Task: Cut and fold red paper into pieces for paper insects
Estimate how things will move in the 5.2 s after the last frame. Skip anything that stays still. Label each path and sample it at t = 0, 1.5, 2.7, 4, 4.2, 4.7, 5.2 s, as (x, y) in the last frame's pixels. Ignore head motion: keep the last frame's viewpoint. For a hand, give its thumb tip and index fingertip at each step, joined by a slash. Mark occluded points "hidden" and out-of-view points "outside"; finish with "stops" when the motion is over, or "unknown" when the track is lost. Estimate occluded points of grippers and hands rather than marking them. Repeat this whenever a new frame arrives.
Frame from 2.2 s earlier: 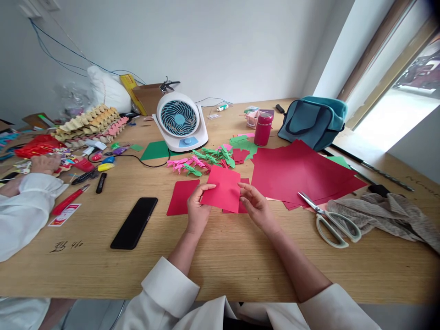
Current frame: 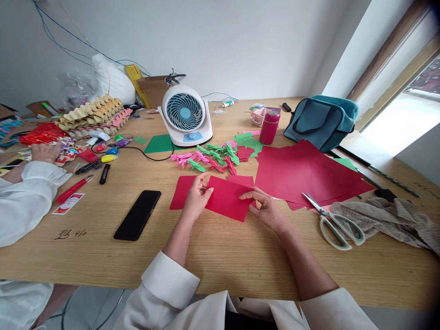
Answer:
small red paper sheet: (229, 198) (224, 215) (231, 202) (235, 204) stops
left hand: (213, 189)/(209, 174) (225, 201)/(231, 208) (229, 200)/(227, 202) (232, 202)/(230, 206) stops
right hand: (248, 205)/(240, 200) (237, 214)/(239, 215) (250, 193)/(249, 193) (256, 189)/(255, 190) stops

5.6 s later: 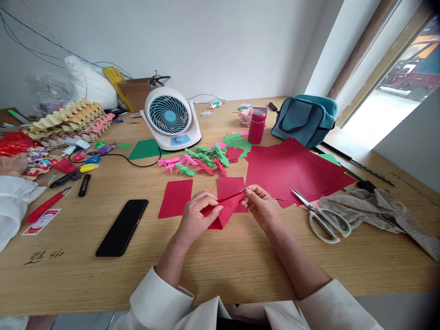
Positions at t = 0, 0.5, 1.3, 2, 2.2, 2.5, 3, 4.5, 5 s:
small red paper sheet: (225, 208) (223, 206) (219, 206) (217, 211) (219, 217) (220, 225) (225, 223) (216, 223) (216, 222)
left hand: (221, 205)/(218, 210) (217, 202)/(214, 205) (211, 199)/(209, 203) (210, 202)/(212, 198) (214, 207)/(215, 205) (216, 213)/(220, 213) (220, 215)/(226, 217) (226, 241)/(236, 225) (228, 241)/(237, 224)
right hand: (246, 191)/(247, 192) (246, 191)/(248, 194) (239, 195)/(243, 194) (240, 203)/(239, 200) (243, 212)/(238, 209) (245, 217)/(233, 218) (246, 219)/(231, 217) (252, 236)/(240, 223) (250, 235)/(238, 222)

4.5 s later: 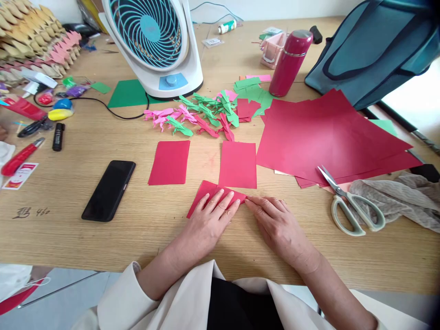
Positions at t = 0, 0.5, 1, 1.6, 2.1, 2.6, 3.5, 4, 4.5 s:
small red paper sheet: (215, 198) (215, 197) (214, 197) (214, 198) (214, 197) (214, 200) (213, 199) (216, 201) (216, 221)
left hand: (226, 219)/(239, 202) (227, 219)/(239, 202) (224, 220)/(238, 203) (224, 221)/(238, 204) (229, 221)/(238, 203) (247, 236)/(242, 204) (244, 245)/(233, 206) (220, 257)/(209, 217) (208, 272)/(207, 239)
right hand: (257, 217)/(244, 201) (254, 215)/(242, 199) (252, 215)/(240, 200) (252, 215)/(240, 201) (251, 216)/(239, 201) (250, 217)/(242, 202) (251, 218)/(245, 201) (250, 221)/(246, 202) (247, 260)/(247, 231)

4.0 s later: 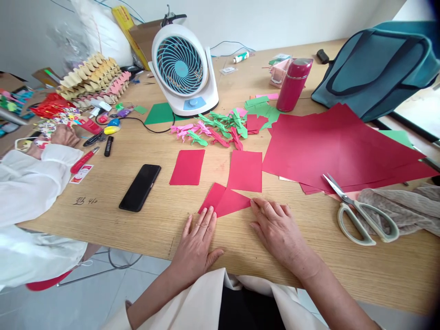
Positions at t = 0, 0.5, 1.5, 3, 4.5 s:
small red paper sheet: (223, 201) (223, 219) (247, 244) (238, 171) (228, 177)
left hand: (225, 252)/(217, 214) (214, 265)/(215, 233) (247, 257)/(253, 260) (217, 160)/(217, 163) (217, 159)/(212, 173)
right hand: (254, 221)/(250, 203) (249, 256)/(250, 230) (271, 267)/(263, 261) (250, 167)/(252, 175) (234, 181)/(245, 198)

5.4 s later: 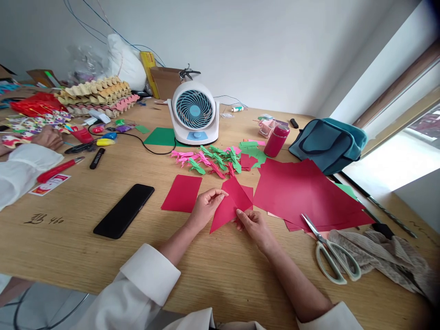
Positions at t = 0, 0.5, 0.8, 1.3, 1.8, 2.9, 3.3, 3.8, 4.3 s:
small red paper sheet: (230, 202) (225, 197) (227, 197) (224, 193) (211, 182) (224, 193) stops
white-handled scissors: (329, 248) (322, 238) (325, 244) (329, 238) (253, 216) (254, 232) stops
left hand: (225, 195)/(228, 196) (220, 193)/(223, 191) (224, 198)/(225, 190) (222, 198)/(224, 183) (209, 186)/(206, 170) (221, 197)/(222, 179) stops
right hand: (235, 209)/(238, 228) (312, 231)/(310, 225) (326, 252)/(326, 247) (325, 248)/(330, 247) (244, 219)/(251, 230) (244, 233)/(249, 242) (245, 232)/(247, 242) stops

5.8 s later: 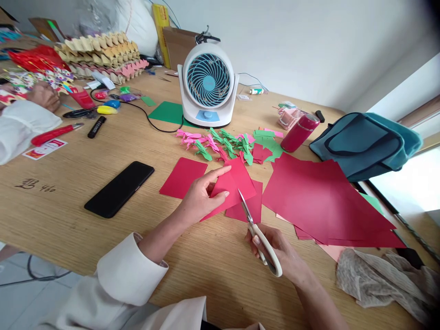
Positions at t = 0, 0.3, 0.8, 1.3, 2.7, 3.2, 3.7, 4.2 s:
small red paper sheet: (232, 187) (232, 187) (232, 187) (223, 190) (223, 191) (225, 193) (227, 194) (229, 196)
white-handled scissors: (257, 233) (257, 233) (257, 234) (254, 242) (250, 240) stops
left hand: (229, 194)/(231, 168) (229, 194)/(231, 168) (230, 194)/(231, 168) (219, 197)/(221, 167) (221, 198)/(222, 168) unknown
right hand: (250, 236)/(250, 246) (249, 236)/(250, 246) (251, 236)/(247, 246) (250, 244)/(241, 255) (247, 246)/(244, 256) (247, 244)/(244, 253) stops

